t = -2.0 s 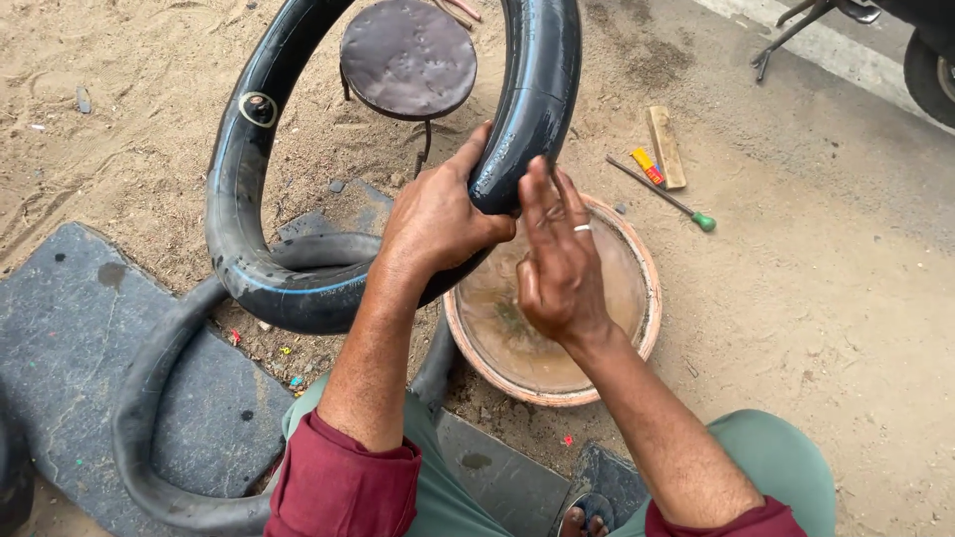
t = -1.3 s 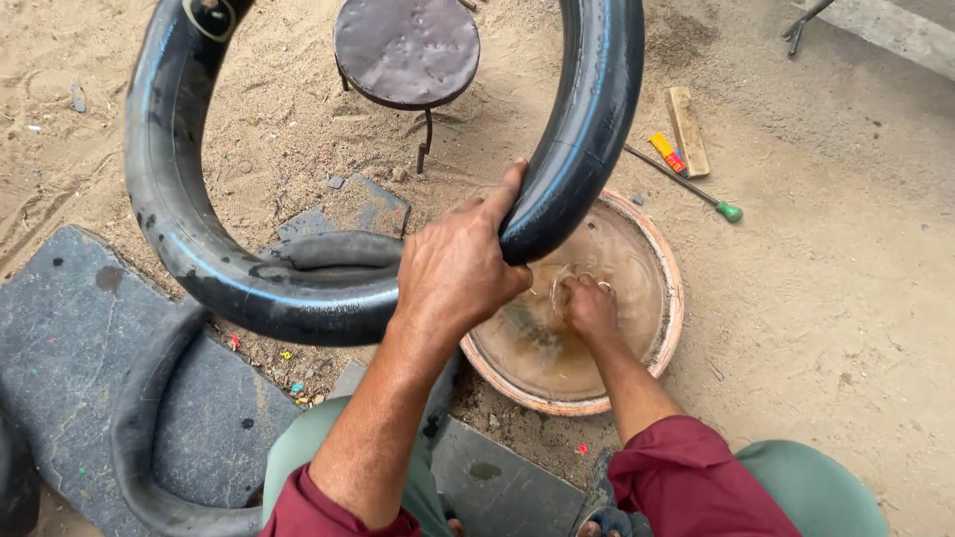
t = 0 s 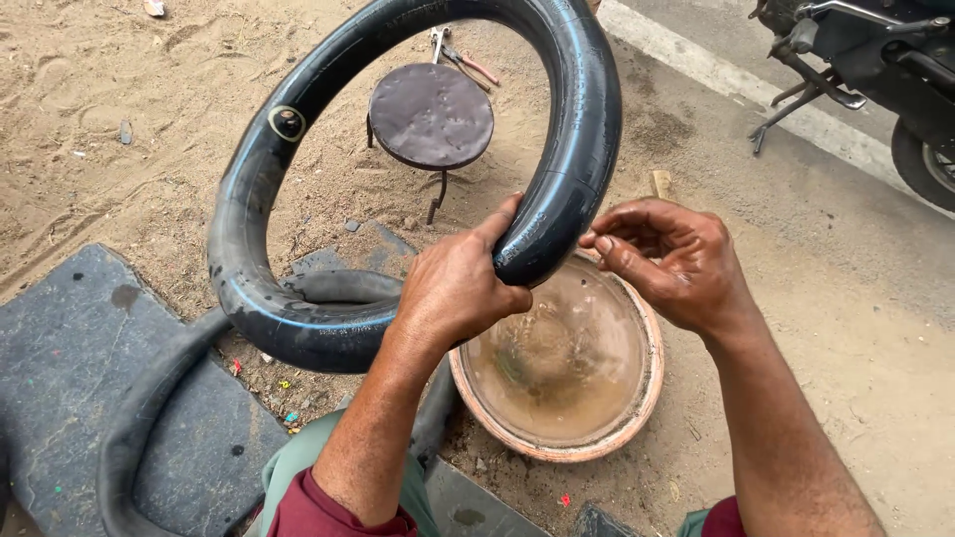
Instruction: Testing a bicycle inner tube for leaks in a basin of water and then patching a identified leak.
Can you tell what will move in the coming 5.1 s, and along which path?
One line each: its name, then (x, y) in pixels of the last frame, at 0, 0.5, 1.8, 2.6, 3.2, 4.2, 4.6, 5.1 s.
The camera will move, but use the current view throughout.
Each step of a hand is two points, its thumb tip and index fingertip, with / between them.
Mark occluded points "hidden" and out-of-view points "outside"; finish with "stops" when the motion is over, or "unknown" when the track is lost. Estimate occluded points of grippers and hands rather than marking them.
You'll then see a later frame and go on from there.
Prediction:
black inner tube with blue stripe: (555, 216) (558, 215) (560, 218) (561, 218) (550, 214) (589, 352) (585, 378) (573, 383)
tiny wooden stick: hidden (585, 245) (576, 257) (570, 255) (566, 252) hidden hidden hidden
left hand: (518, 308)/(510, 191) (518, 311)/(518, 190) (519, 316)/(518, 187) (526, 316)/(509, 200) (523, 313)/(505, 192) (543, 366)/(580, 329) (538, 380)/(572, 356) (526, 389)/(556, 353)
right hand: (605, 244)/(602, 229) (593, 258)/(592, 249) (587, 268)/(599, 263) (570, 266)/(578, 255) (573, 260)/(581, 258) (627, 316)/(631, 312) (617, 350)/(633, 352) (602, 394)/(599, 359)

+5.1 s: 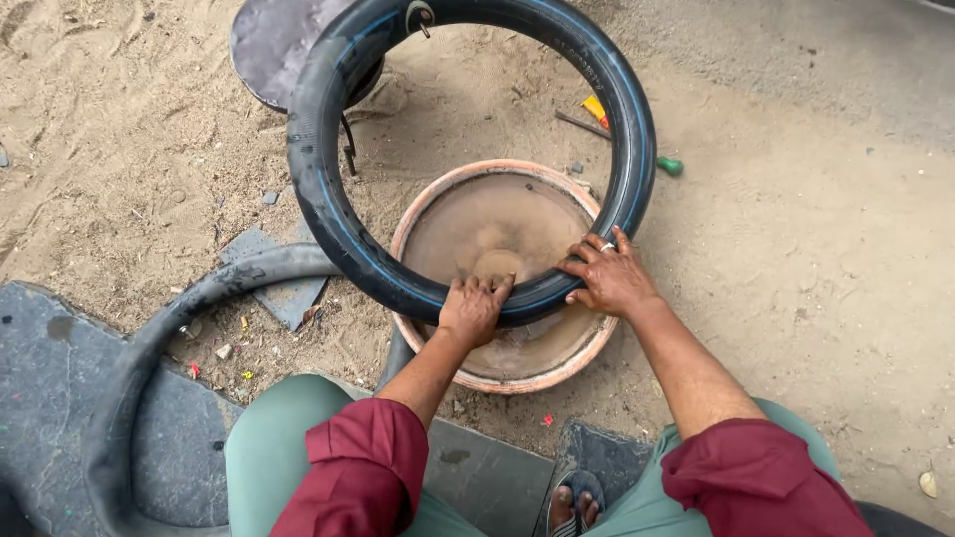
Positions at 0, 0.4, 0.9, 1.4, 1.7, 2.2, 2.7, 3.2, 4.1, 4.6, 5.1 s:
black inner tube with blue stripe: (534, 298) (525, 302) (524, 299) (524, 301) (520, 307) (522, 305) (496, 315) (515, 308) stops
left hand: (486, 317)/(510, 272) (470, 321)/(480, 291) (474, 313)/(482, 296) (475, 320)/(480, 299) (472, 326)/(482, 296) (474, 326)/(484, 292) (416, 328)/(432, 269) (438, 299)/(457, 280) (473, 303)/(478, 291) (475, 304)/(478, 289) (482, 321)/(481, 289)
right hand: (566, 304)/(558, 267) (569, 299)/(563, 269) (567, 297)/(562, 270) (564, 297)/(561, 270) (566, 299)/(560, 271) (565, 328)/(549, 275) (566, 322)/(544, 288) (580, 334)/(560, 275) (572, 304)/(551, 279) (577, 298)/(555, 280) (572, 290)/(551, 282)

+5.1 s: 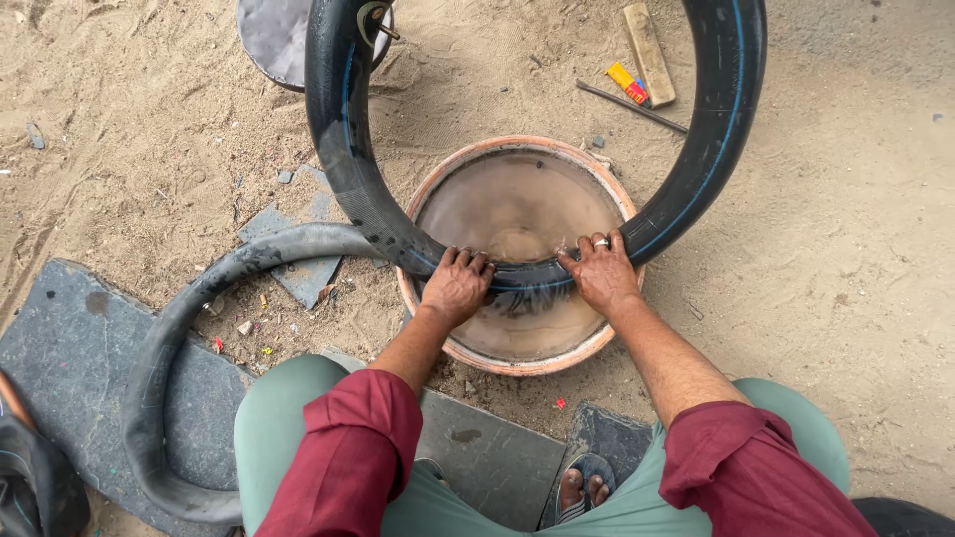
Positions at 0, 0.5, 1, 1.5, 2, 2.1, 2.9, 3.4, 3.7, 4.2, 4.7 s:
black inner tube with blue stripe: (527, 277) (505, 278) (536, 279) (529, 276) (521, 272) (521, 272) (522, 269) (531, 274) (547, 275) (519, 277) (519, 273)
left hand: (489, 298)/(489, 265) (435, 270)/(454, 247) (486, 276)/(491, 264) (461, 272)/(492, 244) (452, 265)/(473, 264) (451, 264)/(472, 263) (452, 263)/(475, 258) (471, 279)/(496, 268) (510, 291)/(538, 269) (452, 276)/(484, 256) (456, 272)/(475, 266)
right hand: (583, 265)/(561, 257) (585, 279)/(555, 252) (572, 302)/(577, 252) (573, 294)/(568, 256) (574, 293)/(570, 254) (574, 292)/(571, 254) (575, 293)/(571, 250) (574, 304)/(579, 254) (570, 297)/(565, 252) (574, 289)/(567, 251) (576, 287)/(567, 251)

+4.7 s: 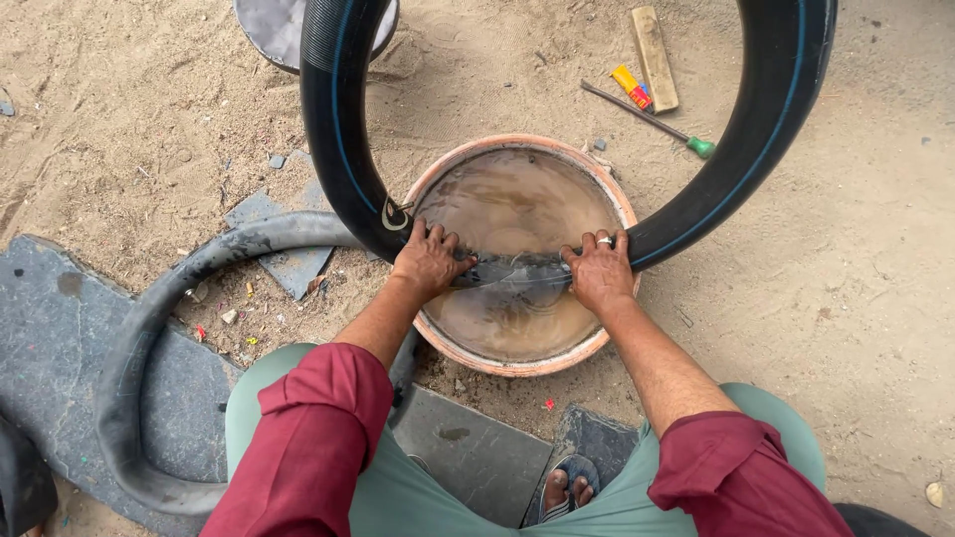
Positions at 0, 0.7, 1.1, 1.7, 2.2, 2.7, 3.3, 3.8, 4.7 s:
black inner tube with blue stripe: (516, 272) (519, 269) (520, 271) (538, 270) (509, 273) (505, 278) (511, 278) stops
left hand: (453, 268)/(473, 263) (457, 281)/(474, 261) (451, 270)/(477, 259) (497, 286)/(524, 266) (429, 274)/(469, 239) (419, 264)/(453, 252) (428, 274)/(456, 267) stops

